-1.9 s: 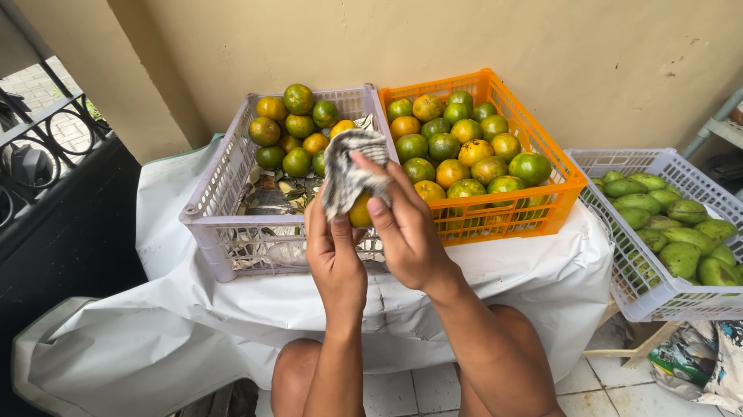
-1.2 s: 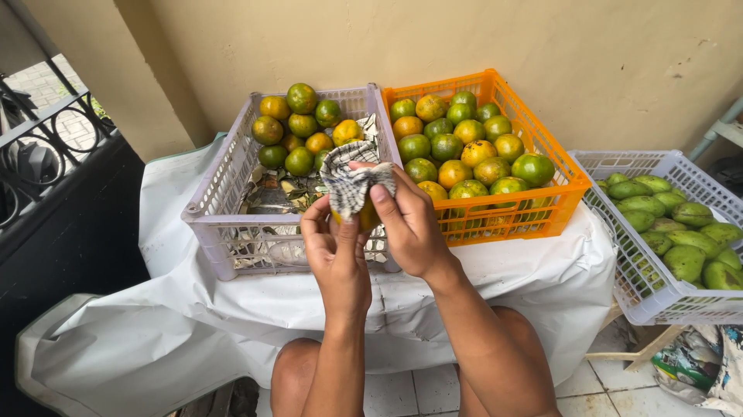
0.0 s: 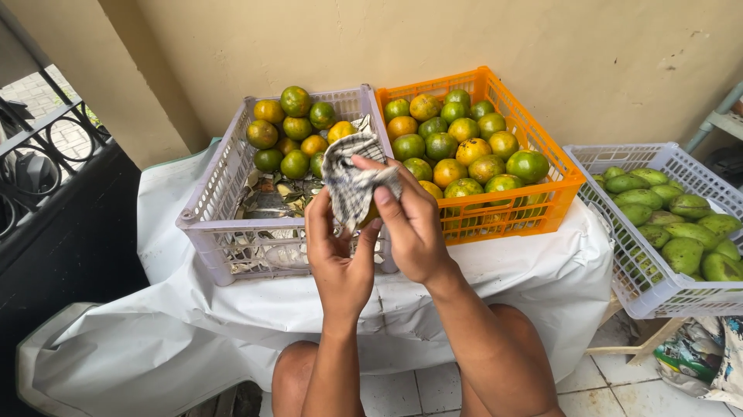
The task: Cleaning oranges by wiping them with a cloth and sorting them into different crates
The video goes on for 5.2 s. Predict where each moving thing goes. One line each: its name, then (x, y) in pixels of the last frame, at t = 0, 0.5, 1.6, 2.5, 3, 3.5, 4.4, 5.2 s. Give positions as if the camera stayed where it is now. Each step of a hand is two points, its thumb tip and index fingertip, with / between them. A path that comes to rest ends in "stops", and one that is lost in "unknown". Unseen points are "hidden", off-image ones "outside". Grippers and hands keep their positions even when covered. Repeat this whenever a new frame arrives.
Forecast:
checkered cloth: (353, 177) (356, 173) (390, 200) (499, 47) (490, 41) (475, 72) (387, 57) (367, 86)
round yellow-green orange: (365, 208) (349, 210) (339, 199) (470, 80) (479, 69) (474, 88) (472, 83) (472, 83)
left hand: (382, 218)/(339, 181) (379, 223)/(329, 188) (361, 216)/(307, 181) (382, 220)/(357, 192) (381, 208)/(364, 189) (380, 208)/(366, 189) (379, 210)/(363, 214) (373, 197)/(347, 208)
right hand: (380, 189)/(349, 164) (380, 180)/(344, 176) (383, 201)/(382, 220) (466, 87)/(472, 64) (466, 79)/(496, 72) (459, 91)/(489, 69) (395, 74)/(386, 60) (383, 104)/(371, 88)

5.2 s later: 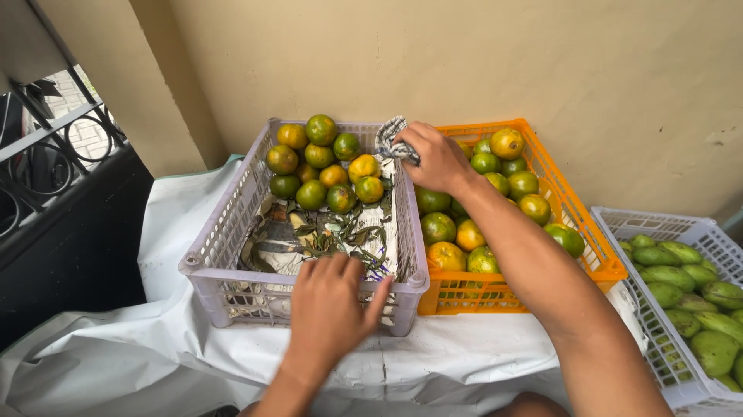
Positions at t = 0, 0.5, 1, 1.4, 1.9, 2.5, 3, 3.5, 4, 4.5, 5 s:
checkered cloth: (395, 140) (406, 139) (405, 147) (404, 149) (403, 152) (399, 157) (400, 153) (423, 133) (437, 117) (454, 106) (438, 198)
lumpy yellow orange: (365, 169) (365, 169) (365, 169) (365, 169) (365, 169) (370, 176) (374, 175) (379, 150) (413, 137) (410, 118) (371, 220)
green orange: (320, 130) (325, 131) (327, 137) (327, 158) (327, 167) (328, 178) stops
left hand: (389, 274)/(359, 279) (329, 145)/(311, 116) (333, 165)/(327, 124) (323, 168)/(324, 141) (362, 174)/(353, 164) (373, 179)/(374, 171) (369, 174)/(371, 167) (384, 168)/(374, 136) (419, 141)/(411, 113) (413, 123)/(400, 81) (367, 224)/(364, 181)
right hand: (409, 159)/(398, 144) (416, 161)/(409, 144) (415, 165)/(409, 151) (416, 169)/(408, 154) (415, 171)/(408, 155) (412, 176)/(407, 158) (414, 171)/(408, 157) (430, 151)/(426, 135) (434, 122)/(437, 135) (450, 90)/(435, 112) (442, 204)/(427, 190)

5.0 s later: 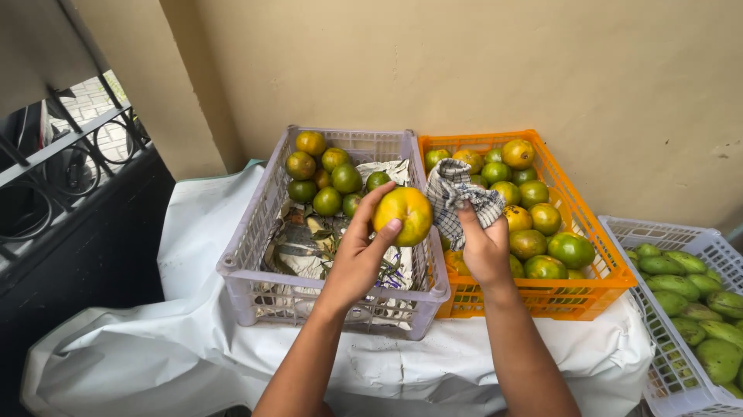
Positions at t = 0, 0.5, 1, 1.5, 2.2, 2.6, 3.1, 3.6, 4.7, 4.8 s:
checkered cloth: (460, 197) (428, 223) (449, 211) (422, 210) (431, 227) (444, 218) (440, 226) (428, 233) (428, 234) (456, 222)
lumpy yellow orange: (403, 215) (403, 246) (406, 254) (407, 260) (408, 274) (407, 274) (411, 278) (402, 279) (404, 274) (405, 272)
left hand: (397, 220)/(394, 180) (393, 227)/(401, 191) (397, 219)/(400, 187) (390, 220)/(398, 203) (390, 217)/(408, 209) (390, 217)/(412, 213) (402, 220)/(422, 214) (399, 220)/(418, 220) stops
right hand: (464, 203)/(449, 190) (426, 226)/(407, 218) (461, 208)/(439, 201) (429, 215)/(411, 214) (440, 221)/(419, 226) (474, 213)/(447, 200) (464, 216)/(437, 198) (439, 230)/(424, 202) (453, 219)/(421, 196) (495, 214)/(460, 198)

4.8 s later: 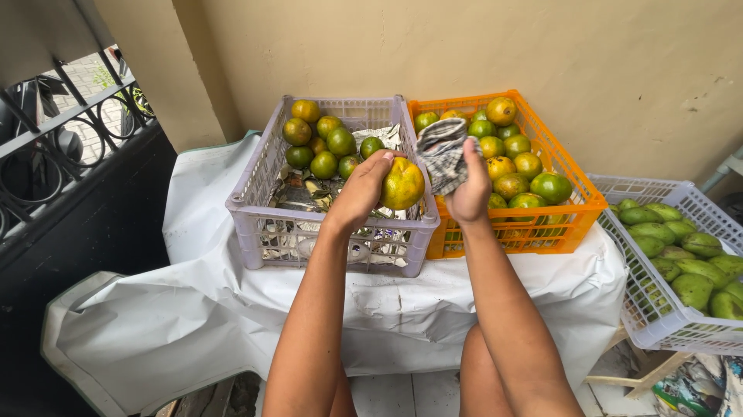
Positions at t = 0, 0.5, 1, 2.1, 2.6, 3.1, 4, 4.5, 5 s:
checkered cloth: (442, 153) (418, 165) (420, 160) (428, 145) (416, 144) (418, 145) (416, 155) (433, 157) (430, 167)
lumpy yellow orange: (399, 183) (397, 188) (398, 183) (401, 170) (398, 169) (399, 168) (381, 160) (386, 163) (390, 160)
left hand: (388, 154)/(406, 156) (392, 156)/(407, 157) (389, 155)/(401, 154) (414, 183)/(393, 144) (416, 189)/(391, 143) (416, 186)/(386, 142) (394, 178)/(364, 141) (403, 178)/(367, 144) (406, 177)/(383, 131)
right hand: (476, 141)/(445, 132) (426, 147)/(415, 127) (441, 152)/(417, 135) (451, 150)/(436, 182) (423, 142)/(417, 171) (425, 153)/(398, 139) (425, 162)/(405, 168) (447, 141)/(436, 179) (438, 131)/(431, 168)

